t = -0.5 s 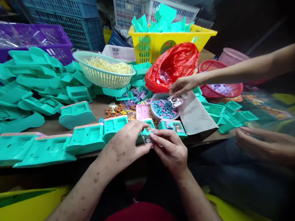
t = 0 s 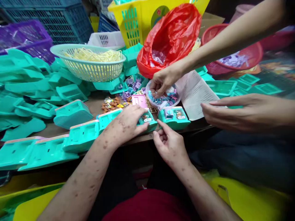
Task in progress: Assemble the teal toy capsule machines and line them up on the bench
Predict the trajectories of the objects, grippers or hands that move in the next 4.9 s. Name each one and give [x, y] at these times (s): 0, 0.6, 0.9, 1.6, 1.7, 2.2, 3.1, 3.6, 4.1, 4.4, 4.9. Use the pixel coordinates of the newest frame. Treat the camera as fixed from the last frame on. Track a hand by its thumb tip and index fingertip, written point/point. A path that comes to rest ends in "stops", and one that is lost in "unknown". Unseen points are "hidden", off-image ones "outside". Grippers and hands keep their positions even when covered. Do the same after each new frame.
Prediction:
teal toy capsule machine with pink knob: [147, 121] [149, 119] [148, 122] [148, 121] [147, 121] [146, 123] [147, 131] [143, 142] [142, 147] [142, 148] [144, 151]
clear plastic window cover: [146, 117] hidden hidden hidden hidden hidden [152, 129] [150, 144] [147, 154] stops
left hand: [148, 123]/[150, 112] [148, 120]/[149, 117] [149, 121]/[149, 116] [150, 119]/[148, 119] [149, 119]/[149, 117] [149, 120]/[148, 115] [142, 137]/[150, 117] [137, 154]/[144, 128] [134, 166]/[138, 137] [134, 169]/[146, 152] [142, 181]/[149, 146]
right hand: [155, 132]/[155, 119] [160, 133]/[159, 145] [162, 133]/[152, 136] [152, 134]/[151, 115] [151, 134]/[151, 115] [153, 134]/[152, 118] [154, 136]/[155, 127] [151, 150]/[150, 139] [147, 169]/[147, 142] [146, 169]/[145, 147] [150, 166]/[147, 151]

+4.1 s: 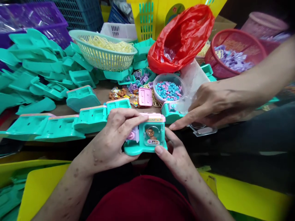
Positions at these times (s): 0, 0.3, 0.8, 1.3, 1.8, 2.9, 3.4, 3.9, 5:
teal toy capsule machine with pink knob: [145, 134] [144, 136] [145, 138] [145, 143] [144, 139] [144, 137] [144, 134] [148, 124] [150, 112]
clear plastic window cover: [153, 134] [152, 136] [153, 137] [153, 140] [148, 139] [150, 146] [151, 146] [155, 124] [154, 106]
left hand: [140, 144]/[148, 118] [139, 147]/[153, 130] [146, 156]/[156, 127] [137, 149]/[146, 129] [132, 141]/[136, 143] [142, 156]/[132, 115] [141, 153]/[134, 117] [143, 137]/[142, 114] [145, 149]/[146, 145]
right hand: [152, 145]/[152, 128] [152, 145]/[150, 131] [154, 144]/[150, 136] [152, 151]/[149, 135] [146, 151]/[149, 134] [148, 151]/[153, 128] [147, 147]/[152, 123] [161, 125]/[160, 124] [152, 143]/[148, 141]

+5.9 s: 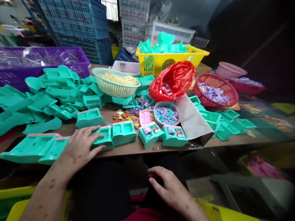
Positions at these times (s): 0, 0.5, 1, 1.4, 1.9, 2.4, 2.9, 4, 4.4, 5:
left hand: [103, 143]/[103, 136] [106, 144]/[101, 134] [108, 151]/[106, 154] [113, 144]/[109, 148] [118, 139]/[120, 122] [122, 146]/[124, 127] [123, 146]/[124, 126] [115, 141]/[117, 131] [104, 143]/[108, 133] [103, 143]/[106, 134]
right hand: [151, 179]/[146, 173] [151, 188]/[147, 182] [146, 188]/[142, 181] [154, 190]/[148, 181] [154, 177]/[149, 169] [153, 171]/[149, 164] [151, 169]/[147, 162] [134, 112]/[136, 109] [137, 110]/[137, 110] [138, 105]/[137, 103]

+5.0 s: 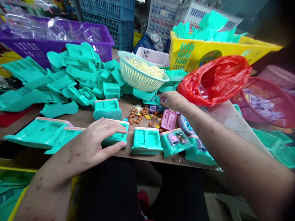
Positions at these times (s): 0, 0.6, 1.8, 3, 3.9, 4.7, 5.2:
left hand: [124, 145]/[129, 134] [123, 146]/[130, 135] [120, 146]/[123, 137] [139, 135]/[138, 135] [138, 135]/[139, 137] [137, 137]/[140, 139] [136, 135]/[139, 136]
right hand: [161, 102]/[160, 100] [151, 113]/[151, 108] [152, 112]/[150, 111] [145, 132]/[141, 135] [143, 133]/[142, 137] [144, 135]/[141, 137] [144, 132]/[141, 133]

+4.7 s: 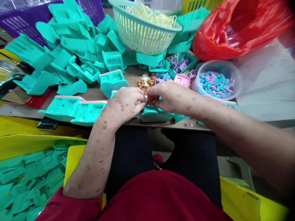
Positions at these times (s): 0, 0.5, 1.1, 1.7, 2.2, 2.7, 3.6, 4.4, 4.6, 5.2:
small lilac plastic insert: hidden [147, 99] [149, 93] [154, 99] [145, 89] [152, 100] [153, 100] hidden hidden hidden
left hand: [145, 103]/[149, 105] [143, 102]/[148, 103] [155, 99]/[153, 86] [159, 111]/[151, 87] [149, 93]/[148, 90] [150, 99]/[155, 98] [151, 100]/[155, 100] [152, 102]/[152, 103] stops
right hand: [153, 102]/[150, 104] [153, 99]/[149, 100] [149, 99]/[150, 91] [155, 109]/[163, 88] [161, 105]/[160, 96] [158, 114]/[156, 111] [158, 114]/[157, 113] stops

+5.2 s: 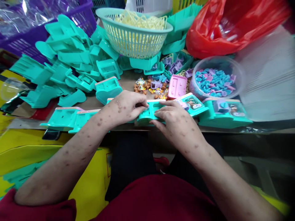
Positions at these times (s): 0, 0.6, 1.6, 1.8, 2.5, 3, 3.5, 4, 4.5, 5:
small purple plastic part: hidden hidden hidden hidden hidden hidden hidden [153, 75] [156, 75] [143, 100]
left hand: [145, 108]/[146, 110] [144, 106]/[141, 106] [145, 108]/[144, 109] [146, 110]/[144, 110] [146, 108]/[144, 106] [146, 106]/[143, 109] [155, 87]/[161, 83] [153, 80]/[157, 75] [156, 79]/[161, 72] [145, 102]/[149, 99]

